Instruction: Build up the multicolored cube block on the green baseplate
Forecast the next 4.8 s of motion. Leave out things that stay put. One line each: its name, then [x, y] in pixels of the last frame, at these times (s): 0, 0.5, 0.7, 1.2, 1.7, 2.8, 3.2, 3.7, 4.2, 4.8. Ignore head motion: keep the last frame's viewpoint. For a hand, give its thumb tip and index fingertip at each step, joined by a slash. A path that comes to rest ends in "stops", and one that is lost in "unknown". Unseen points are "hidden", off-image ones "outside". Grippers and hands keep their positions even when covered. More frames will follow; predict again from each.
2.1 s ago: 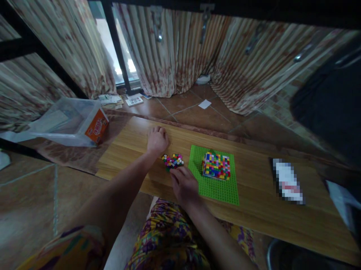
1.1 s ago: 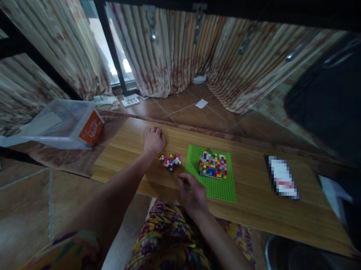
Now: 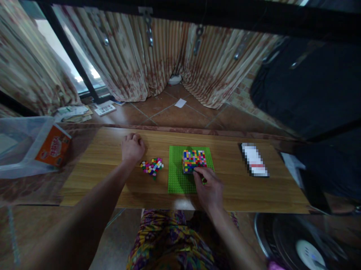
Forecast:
small dark green brick: [155, 178] [155, 178] [155, 178] [155, 178] [155, 178] [154, 177] [154, 177] [188, 182] [196, 170] [197, 170]
right hand: [197, 172]/[192, 170] [196, 172]/[193, 168] [198, 172]/[194, 168] [199, 175]/[191, 171] [199, 175]/[191, 170] [153, 181]/[158, 178] [156, 181]/[157, 182] [190, 183]/[188, 182] [199, 172]/[194, 169] [201, 173]/[196, 170]

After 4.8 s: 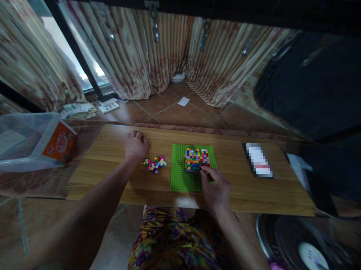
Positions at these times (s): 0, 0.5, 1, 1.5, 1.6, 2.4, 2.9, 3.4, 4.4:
small white brick: [165, 164] [165, 164] [165, 164] [165, 164] [165, 164] [165, 166] [178, 182] [203, 171] [201, 168]
right hand: [204, 172]/[199, 168] [203, 173]/[197, 169] [203, 175]/[196, 170] [184, 190]/[177, 187] [177, 187]/[171, 184] [167, 167]/[164, 168] [179, 183]/[176, 184] [205, 173]/[202, 172] [204, 170]/[201, 168]

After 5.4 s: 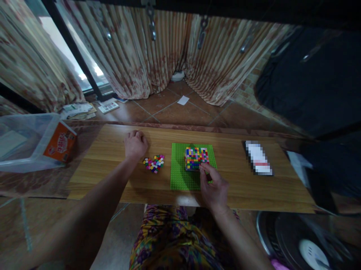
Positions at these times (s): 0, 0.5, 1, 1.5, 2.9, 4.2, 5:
small magenta brick: hidden hidden [155, 172] [155, 174] [204, 170] [201, 168] [200, 168]
right hand: [202, 171]/[199, 166] [198, 176]/[195, 172] [159, 175]/[154, 175] [158, 176]/[155, 180] [207, 174]/[202, 172] [207, 172]/[202, 167] [206, 178]/[201, 171]

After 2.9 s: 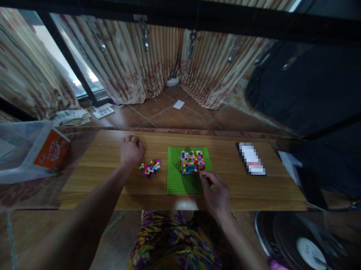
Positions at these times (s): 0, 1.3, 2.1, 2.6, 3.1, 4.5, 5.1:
small red brick: hidden hidden hidden hidden [155, 173] [193, 182] [201, 170]
right hand: [203, 176]/[198, 175] [203, 174]/[198, 170] [202, 181]/[197, 174] [165, 184]/[160, 183] [158, 177]/[153, 175] [193, 185]/[192, 182] [201, 172]/[200, 170]

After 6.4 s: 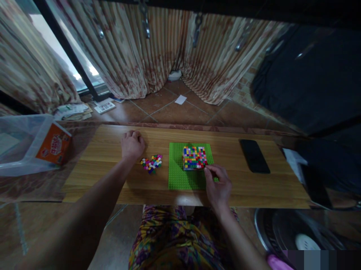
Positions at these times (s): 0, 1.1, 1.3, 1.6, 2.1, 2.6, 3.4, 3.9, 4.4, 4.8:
small dark brick: hidden hidden hidden hidden [152, 174] [193, 178] [203, 167] [206, 164] [205, 163] hidden
right hand: [208, 168]/[205, 168] [210, 165]/[209, 168] [195, 170]/[194, 172] [161, 180]/[159, 180] [154, 175]/[154, 176] [195, 181]/[192, 179] [205, 168]/[204, 165] [208, 165]/[209, 163] [207, 165]/[206, 164] [214, 165]/[211, 165]

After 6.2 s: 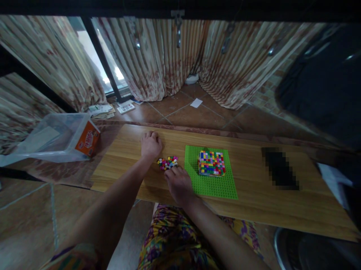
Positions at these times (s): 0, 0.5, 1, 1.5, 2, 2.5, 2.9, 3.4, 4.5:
small dark blue brick: hidden hidden [165, 163] [185, 182] [232, 171] [225, 169] [226, 169] hidden hidden
right hand: [167, 175]/[166, 177] [167, 173]/[165, 173] [166, 168]/[164, 167] [186, 183]/[182, 184] [235, 174]/[230, 172] [227, 172]/[224, 170] [227, 171]/[226, 171] [232, 171]/[229, 173] [245, 186]/[242, 185]

